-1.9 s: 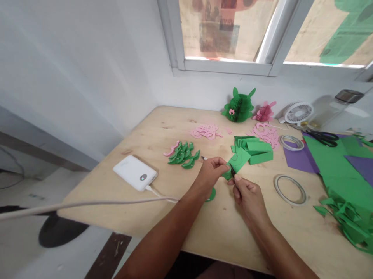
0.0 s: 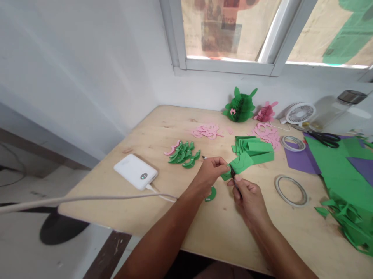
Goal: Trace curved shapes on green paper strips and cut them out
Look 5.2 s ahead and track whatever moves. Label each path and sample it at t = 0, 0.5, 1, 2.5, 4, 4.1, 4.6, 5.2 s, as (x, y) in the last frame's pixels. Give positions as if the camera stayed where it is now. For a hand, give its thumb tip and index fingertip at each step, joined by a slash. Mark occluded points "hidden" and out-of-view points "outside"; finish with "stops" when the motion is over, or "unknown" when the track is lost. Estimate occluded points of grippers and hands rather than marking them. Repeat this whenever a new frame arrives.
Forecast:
green paper strip with traced curves: (239, 164) (239, 163) (239, 165) (239, 168) (235, 172) (236, 171) (243, 171) (241, 173)
small black-bladed snips: (234, 178) (234, 176) (233, 176) (233, 176) (245, 167) (250, 169) (261, 170) (259, 171)
left hand: (230, 168)/(226, 171) (231, 167)/(228, 171) (230, 167)/(227, 171) (228, 169)/(225, 172) (237, 170)/(231, 172) (238, 171)/(232, 173) (234, 167)/(233, 172) (232, 164)/(234, 170)
right hand: (234, 175)/(229, 187) (235, 174)/(229, 187) (233, 175)/(229, 186) (233, 176)/(228, 188) (244, 171)/(240, 182) (244, 171)/(245, 182) (250, 169)/(257, 182) (249, 170)/(254, 181)

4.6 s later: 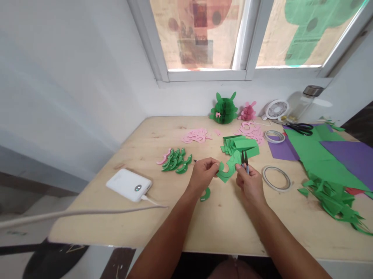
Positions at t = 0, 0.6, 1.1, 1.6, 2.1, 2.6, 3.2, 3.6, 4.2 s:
green paper strip with traced curves: (230, 167) (228, 168) (226, 170) (225, 171) (224, 170) (220, 165) (225, 167) (226, 173) (216, 149)
small black-bladed snips: (245, 163) (243, 163) (241, 164) (239, 165) (238, 166) (239, 161) (239, 165) (237, 168) (227, 172)
left hand: (221, 164)/(221, 169) (219, 161)/(222, 167) (225, 165)/(224, 171) (226, 169)/(223, 173) (227, 169)/(222, 173) (222, 163)/(217, 168) (227, 166)/(222, 168) (223, 162)/(218, 167) (209, 155)/(202, 157)
right hand: (236, 164)/(244, 174) (234, 164)/(241, 174) (231, 165)/(239, 174) (228, 167)/(237, 176) (228, 166)/(232, 174) (239, 162)/(232, 167) (228, 168)/(231, 173) (228, 171)/(234, 178) (226, 166)/(220, 177)

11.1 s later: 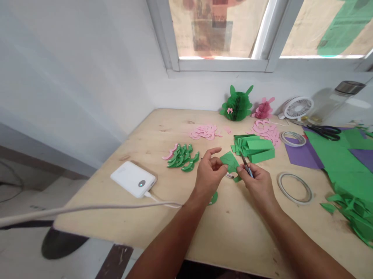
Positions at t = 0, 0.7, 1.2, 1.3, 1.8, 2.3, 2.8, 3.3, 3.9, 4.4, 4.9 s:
green paper strip with traced curves: (233, 165) (233, 165) (227, 158) (226, 157) (227, 157) (229, 158) (231, 159) (229, 158) stops
small black-bladed snips: (247, 166) (246, 167) (239, 171) (238, 173) (232, 176) stops
left hand: (229, 166)/(222, 151) (230, 163)/(225, 167) (225, 158)/(220, 162) (224, 158)/(220, 161) (224, 158)/(219, 162) (226, 159)/(222, 164) stops
right hand: (235, 166)/(238, 171) (235, 167)/(238, 170) (241, 168)/(232, 178) (239, 168)/(230, 179) (232, 168)/(226, 183) stops

